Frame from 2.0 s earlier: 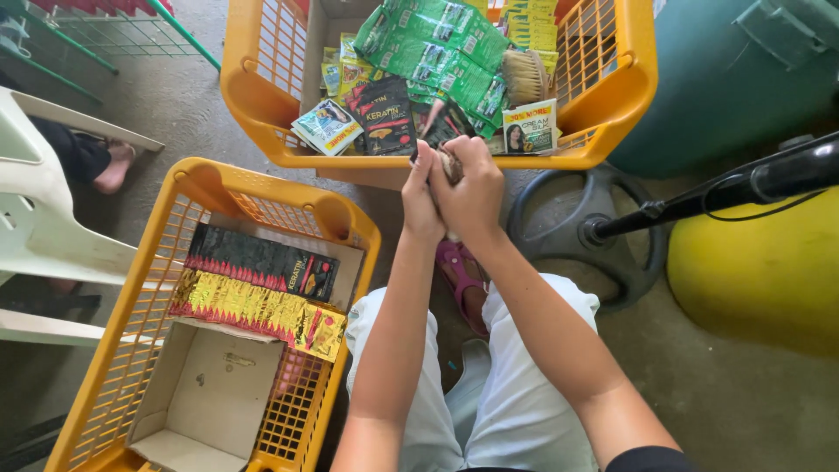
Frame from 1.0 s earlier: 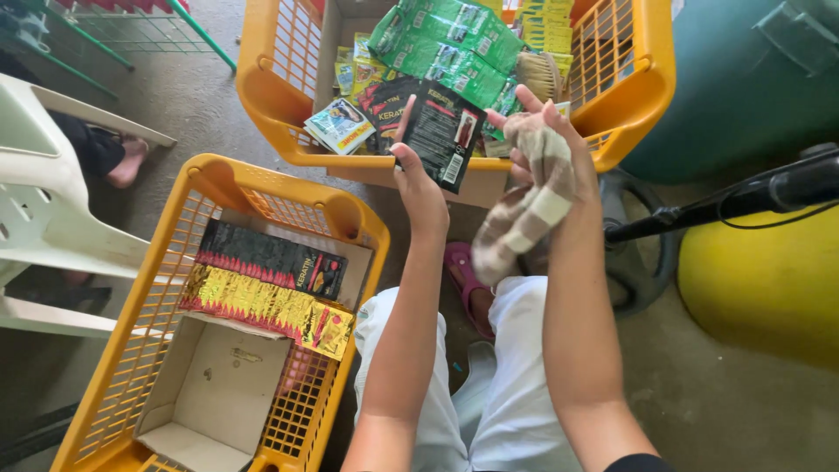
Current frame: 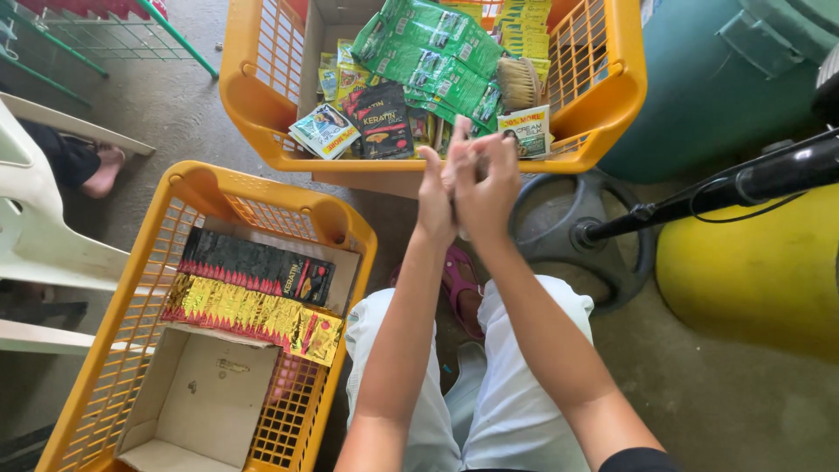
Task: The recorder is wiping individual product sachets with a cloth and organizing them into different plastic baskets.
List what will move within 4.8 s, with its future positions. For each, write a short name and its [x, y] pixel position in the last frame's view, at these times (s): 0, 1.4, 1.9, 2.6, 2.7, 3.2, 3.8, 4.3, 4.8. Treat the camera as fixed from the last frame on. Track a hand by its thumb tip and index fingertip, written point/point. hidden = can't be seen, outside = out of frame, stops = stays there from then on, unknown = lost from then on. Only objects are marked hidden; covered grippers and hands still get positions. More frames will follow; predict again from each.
beige striped cloth: [477, 170] [470, 223] [465, 226] [486, 214] [479, 216] [464, 194] [467, 220] [483, 171] [448, 201]
black Keratin sachet: hidden [461, 203] [456, 195] [430, 158] [434, 156] [410, 158] [436, 170] [446, 172] [421, 164]
left hand: [419, 146]/[462, 120] [427, 165]/[468, 136] [421, 149]/[472, 123] [404, 158]/[401, 97] [386, 145]/[409, 97] [407, 142]/[450, 102] [409, 150]/[453, 124] [446, 142]/[475, 119] [396, 135]/[421, 130]
right hand: [456, 145]/[469, 155] [479, 138]/[479, 152] [491, 126]/[492, 138] [484, 141]/[482, 108] [478, 144]/[471, 136] [471, 140]/[480, 127] [468, 128]/[477, 148] [472, 139]/[476, 156] [404, 206]/[434, 163]

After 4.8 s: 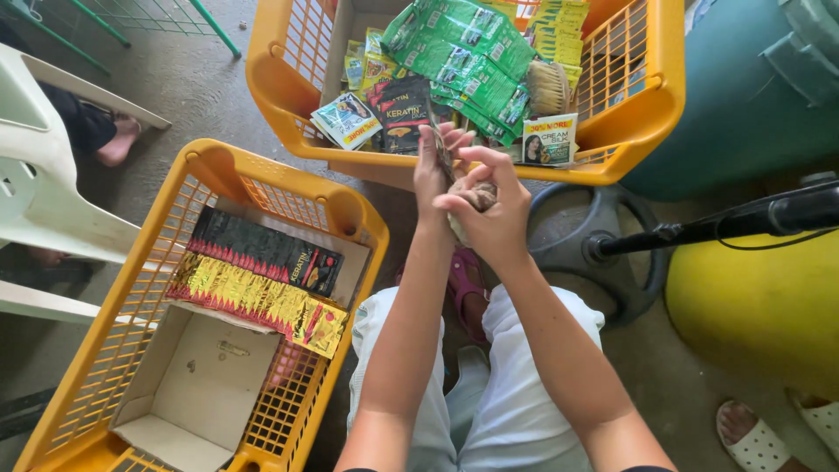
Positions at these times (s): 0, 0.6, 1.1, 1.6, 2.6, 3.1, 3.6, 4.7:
beige striped cloth: [475, 199] [503, 199] [475, 176] [469, 188] [522, 171] [512, 210] [498, 222] [511, 200]
black Keratin sachet: [444, 157] [476, 169] [450, 141] [442, 147] [465, 158] [495, 181] [470, 192] [458, 153]
left hand: [422, 126]/[448, 123] [412, 122]/[482, 106] [410, 132]/[483, 116] [391, 137]/[462, 108] [431, 134]/[470, 107] [490, 150]/[508, 134] [465, 147]/[490, 142] [432, 146]/[438, 142]
right hand: [429, 200]/[464, 158] [493, 150]/[499, 147] [456, 151]/[471, 171] [441, 167]/[456, 187] [584, 102]/[566, 124] [523, 109]/[524, 128] [490, 130]/[494, 150] [501, 147]/[503, 137]

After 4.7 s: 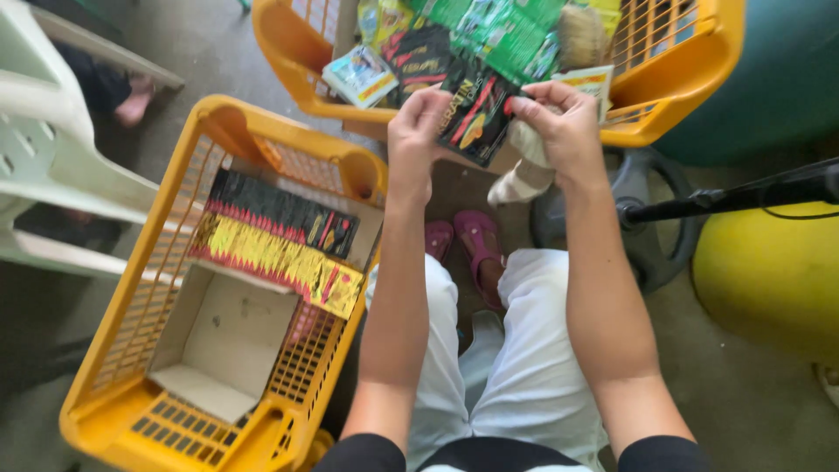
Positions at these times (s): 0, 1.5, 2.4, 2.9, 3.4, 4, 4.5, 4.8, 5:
beige striped cloth: [527, 164] [399, 225] [375, 221] [430, 162] [451, 155] [517, 140] [506, 150] [488, 127] [502, 173]
black Keratin sachet: [472, 113] [340, 217] [332, 213] [332, 221] [331, 229] stops
black Keratin sachet: [422, 66] [422, 66] [422, 66] [422, 66] [431, 57] [487, 110] [497, 129] [484, 83] [497, 155]
left hand: [443, 103]/[450, 100] [339, 216]/[321, 197] [319, 175]/[315, 152] [414, 61]/[415, 54] [400, 66]/[400, 49] [482, 98]/[470, 86] [469, 91]/[526, 73] [457, 81]/[482, 65] [490, 125]/[518, 96]
right hand: [519, 106]/[521, 94] [362, 228]/[358, 197] [344, 194]/[346, 178] [425, 116]/[429, 120] [449, 104]/[452, 109] [520, 83]/[521, 82] [527, 57]/[540, 73] [460, 108]/[469, 118] [541, 50]/[536, 92]

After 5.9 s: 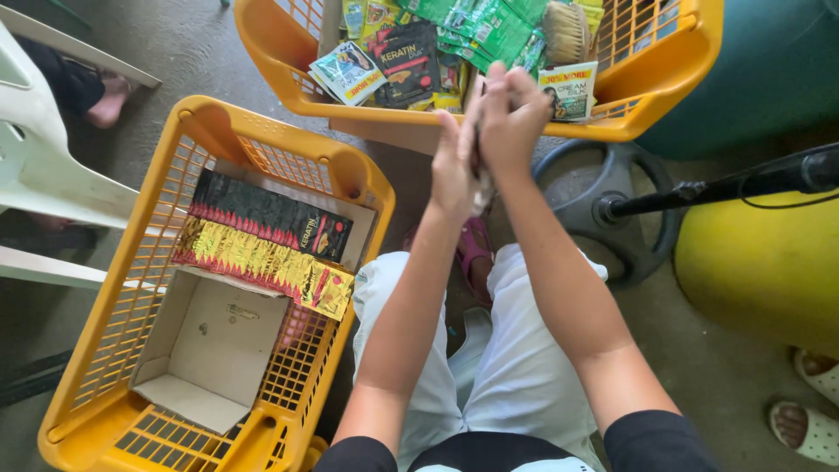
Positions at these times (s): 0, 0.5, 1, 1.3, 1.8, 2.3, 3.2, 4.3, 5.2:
beige striped cloth: [481, 184] [484, 187] [479, 194] [508, 162] [486, 191] [483, 155] [480, 177] [479, 194] [536, 181]
black Keratin sachet: [475, 147] [475, 152] [466, 163] [475, 132] [427, 101] [450, 123] [442, 126] [469, 160] [458, 105]
left hand: [440, 116]/[492, 83] [436, 109]/[500, 88] [477, 115]/[490, 83] [454, 138]/[490, 74] [374, 87]/[427, 44] [411, 91]/[471, 56] [405, 98]/[472, 70] [456, 109]/[501, 85] [444, 104]/[492, 85]
right hand: [496, 73]/[496, 106] [495, 69]/[502, 102] [478, 75]/[494, 102] [534, 45]/[536, 77] [479, 99]/[474, 109] [491, 93]/[499, 107] [484, 73]/[493, 105] [476, 90]/[493, 118] [437, 127]/[453, 145]

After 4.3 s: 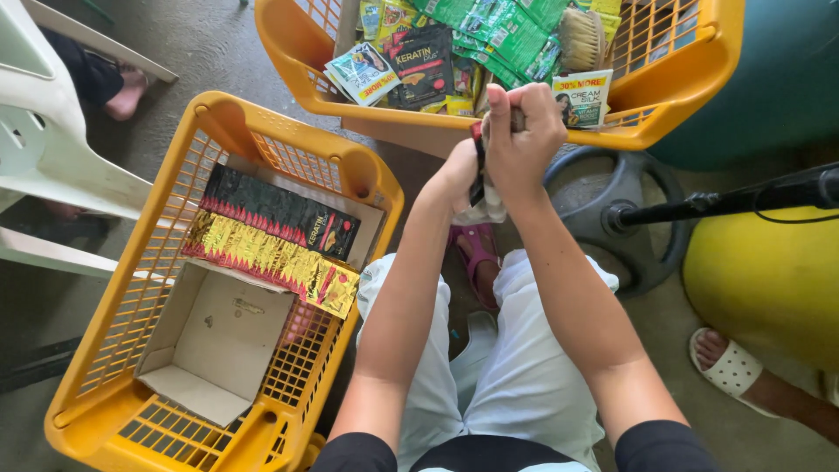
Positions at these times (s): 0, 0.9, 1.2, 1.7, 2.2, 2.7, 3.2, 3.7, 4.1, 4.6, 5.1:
beige striped cloth: [488, 194] [547, 184] [491, 172] [483, 204] [496, 204] [507, 155] [494, 202] [483, 206] [510, 173] [524, 160] [493, 180]
black Keratin sachet: [478, 160] [469, 104] [449, 122] [462, 123] [453, 119] [474, 146] [477, 176] [474, 180] [483, 120] [497, 114] [483, 173]
left hand: [467, 107]/[513, 84] [455, 102]/[505, 84] [437, 101]/[481, 80] [466, 103]/[506, 78] [437, 103]/[454, 37] [448, 80]/[505, 56] [455, 96]/[515, 74] [451, 99]/[508, 75] [424, 90]/[484, 60] [452, 96]/[501, 65] [461, 104]/[505, 70]
right hand: [490, 89]/[506, 118] [448, 125]/[463, 144] [478, 97]/[494, 121] [479, 97]/[491, 125] [490, 118]/[493, 120] [490, 104]/[500, 103] [498, 95]/[504, 122] [495, 105]/[500, 126] [445, 147]/[459, 168] [483, 123]/[487, 146] [504, 102]/[509, 133]

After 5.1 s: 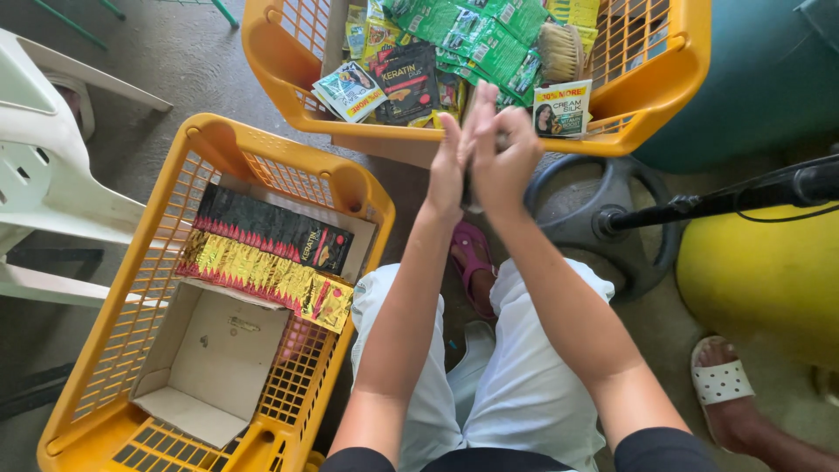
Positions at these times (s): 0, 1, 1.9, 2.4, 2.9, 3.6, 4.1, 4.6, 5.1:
beige striped cloth: [477, 190] [482, 201] [488, 197] [430, 166] [418, 187] [421, 177] [431, 166] [562, 119] [519, 203]
black Keratin sachet: [468, 184] [479, 182] [441, 151] [421, 134] [408, 125] [405, 130] [500, 87] [607, 59] [473, 153]
left hand: [442, 119]/[484, 84] [438, 101]/[482, 68] [483, 126]/[504, 95] [371, 92]/[411, 54] [353, 85]/[398, 62] [357, 87]/[375, 56] [462, 120]/[433, 92] [501, 152]/[548, 115] [428, 99]/[480, 94]
right hand: [484, 115]/[490, 144] [517, 100]/[507, 129] [533, 94]/[520, 118] [402, 191]/[412, 132] [404, 190]/[398, 152] [412, 168]/[410, 149] [508, 112]/[512, 108] [615, 65]/[622, 57] [507, 130]/[504, 109]

